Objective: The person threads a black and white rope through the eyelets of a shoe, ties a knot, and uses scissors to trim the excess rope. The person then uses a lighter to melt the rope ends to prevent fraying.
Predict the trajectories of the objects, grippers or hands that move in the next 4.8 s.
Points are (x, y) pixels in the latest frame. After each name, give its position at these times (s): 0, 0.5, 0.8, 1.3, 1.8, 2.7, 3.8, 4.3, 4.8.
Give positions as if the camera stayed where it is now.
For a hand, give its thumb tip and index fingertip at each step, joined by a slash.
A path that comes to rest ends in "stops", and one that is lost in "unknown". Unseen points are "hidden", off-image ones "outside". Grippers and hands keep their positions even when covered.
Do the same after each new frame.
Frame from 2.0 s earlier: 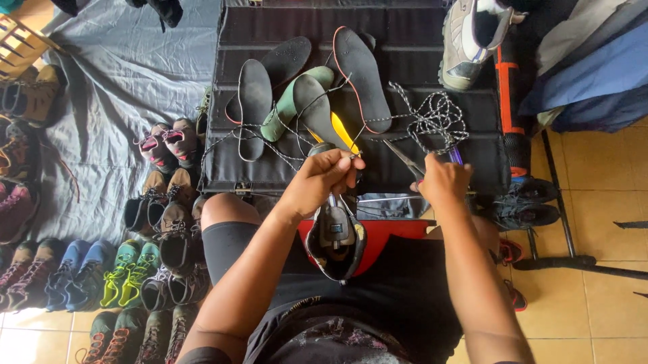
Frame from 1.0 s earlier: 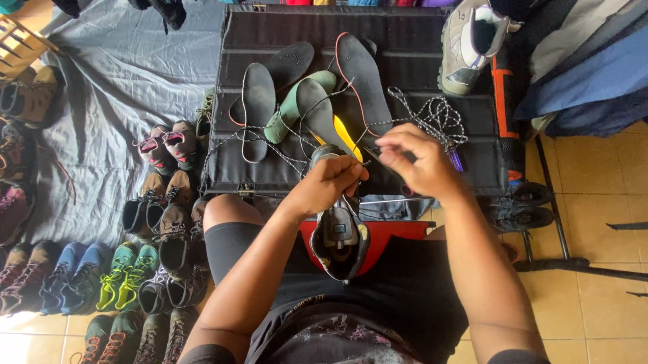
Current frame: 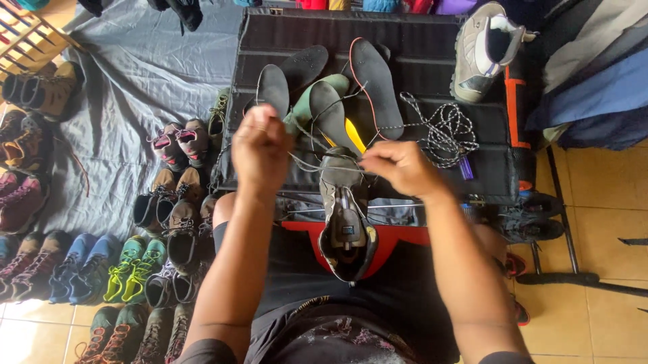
black and white rope: (314, 165) (328, 146) (353, 141) (342, 118) (336, 146) (356, 156) (355, 149) (339, 143) (329, 149)
left hand: (256, 112)/(271, 114) (206, 127)/(207, 123) (342, 137)/(339, 109) (280, 108)/(279, 114) (279, 124)/(275, 117) (329, 152)/(334, 145) (347, 159)/(349, 160) (329, 153)/(332, 153) (316, 162)/(317, 159)
right hand: (363, 162)/(362, 170) (423, 128)/(419, 136) (366, 141)/(363, 145) (410, 131)/(408, 139) (409, 131)/(406, 138) (381, 156)/(382, 164) (440, 40)/(433, 33) (456, 53)/(448, 54) (469, 6)/outside

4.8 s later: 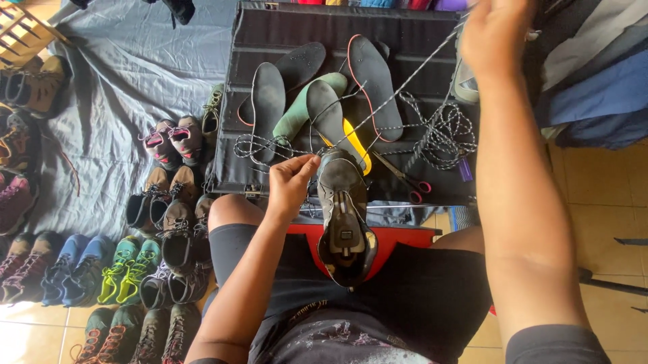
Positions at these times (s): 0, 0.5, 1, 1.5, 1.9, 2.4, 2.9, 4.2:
pink-handled scissors: (407, 182) (400, 175) (405, 179) (420, 181) (389, 202) (381, 190) (379, 189) (420, 183)
black and white rope: (329, 148) (275, 150) (279, 148) (279, 147) (279, 151) (276, 150) (278, 152) (271, 153)
left hand: (316, 161)/(316, 158) (334, 157)/(336, 160) (344, 157)/(346, 160) (344, 166)/(343, 169) (351, 169)/(348, 173) (345, 171)/(342, 175) (360, 169)/(362, 170) (335, 148)/(335, 148)
right hand: (475, 2)/outside (412, 189)/(412, 177) (414, 196)/(414, 181) (428, 205)/(433, 183) (404, 243)/(380, 224) (386, 229)/(373, 217) (374, 227)/(359, 207) (425, 205)/(434, 187)

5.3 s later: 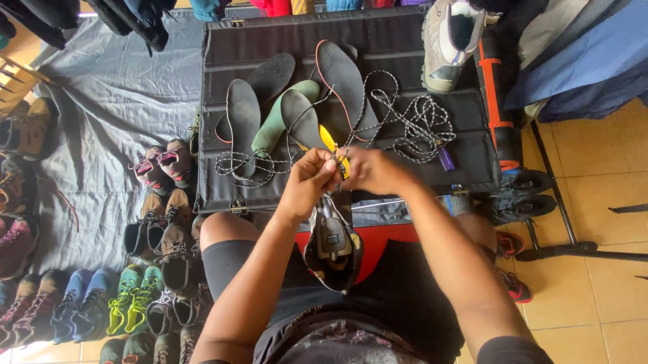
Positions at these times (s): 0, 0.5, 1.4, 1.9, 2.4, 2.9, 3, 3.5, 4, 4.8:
purple lighter: (446, 159) (446, 159) (446, 159) (443, 149) (480, 153) (340, 149) (348, 140) (475, 101) (346, 127) hidden
black and white rope: (253, 165) (254, 165) (250, 161) (254, 161) (277, 158) (247, 157) (282, 174) (319, 148) (251, 162) (357, 132)
black and white rope piece: (373, 101) (501, 49) hidden hidden hidden hidden hidden hidden hidden hidden
left hand: (331, 160)/(333, 161) (325, 174)/(324, 171) (323, 166)/(323, 167) (333, 166)/(330, 165) (277, 119)/(276, 118) (313, 155)/(314, 153) (294, 144)/(298, 145) (240, 160)/(240, 158) (353, 157)/(354, 127) (252, 124)/(253, 121)
right hand: (344, 182)/(345, 166) (592, 101)/(600, 89) (486, 274)/(497, 276) (436, 157)/(445, 151) (466, 156)/(475, 149) (326, 154)/(330, 156) (333, 142)/(337, 146) (500, 69)/(517, 68) (352, 124)/(353, 111) unknown

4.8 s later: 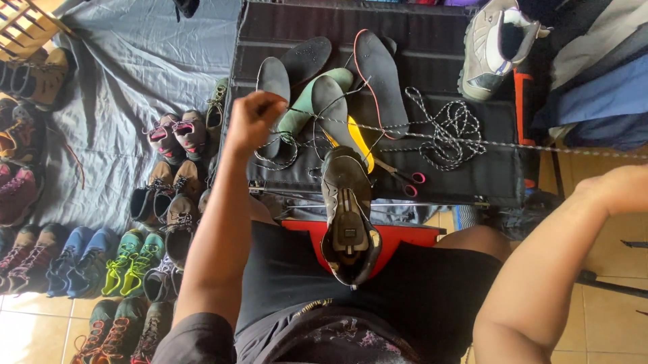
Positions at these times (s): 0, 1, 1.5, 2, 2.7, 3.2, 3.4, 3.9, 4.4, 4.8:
purple lighter: hidden (486, 85) (453, 119) (430, 174) (405, 173) (407, 174) (407, 173) (406, 173) (439, 183) (426, 185)
black and white rope: (390, 131) (332, 79) (337, 116) (297, 137) (309, 128) stops
left hand: (284, 108)/(285, 104) (248, 77)/(247, 75) (288, 132)/(286, 114) (386, 171)/(387, 164) (384, 163)/(385, 163) (386, 166)/(387, 166) (388, 168)/(388, 168) (388, 169)/(389, 170) (387, 177)/(386, 180) (381, 184)/(382, 189)

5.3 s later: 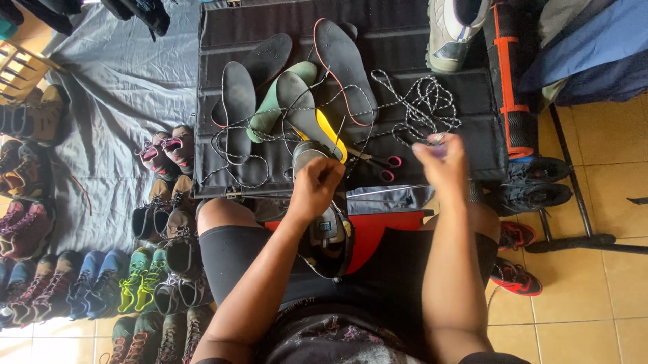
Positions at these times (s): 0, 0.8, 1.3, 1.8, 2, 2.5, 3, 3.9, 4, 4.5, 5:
purple lighter: (436, 149) (456, 151) stops
black and white rope: (268, 131) (265, 139) (270, 133) (267, 134) (264, 136) (273, 131) (279, 122) (276, 116) stops
left hand: (341, 171)/(343, 171) (344, 130)/(344, 133) (373, 142)/(379, 138) (349, 131)/(345, 123) (339, 120)/(331, 109) (367, 160)/(368, 155) (366, 167)/(368, 165) (362, 158)/(366, 165) (363, 158)/(366, 165) (361, 161)/(367, 165) (364, 163)/(370, 166)
right hand: (420, 150)/(427, 146) (378, 174)/(378, 159) (373, 147)/(374, 138) (413, 143)/(409, 132) (393, 149)/(396, 137) (380, 152)/(378, 145) (381, 162)/(384, 154) (382, 161)/(385, 153) (380, 161)/(384, 153) (379, 160)/(381, 152) (376, 162)/(378, 154)

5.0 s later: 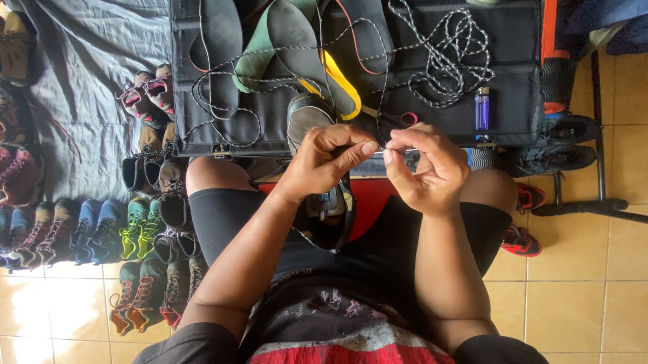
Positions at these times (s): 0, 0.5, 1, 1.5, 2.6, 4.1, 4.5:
left hand: (372, 148)/(379, 150) (371, 150)/(377, 152) (368, 148)/(374, 154) (369, 145)/(374, 156) (371, 145)/(370, 157) (378, 141)/(378, 146) (378, 134)/(378, 141)
right hand: (387, 146)/(390, 136) (387, 148)/(384, 134) (382, 149)/(379, 141) (382, 145)/(381, 141) (379, 152)/(381, 152) (380, 145)/(380, 151) (383, 142)/(382, 144)

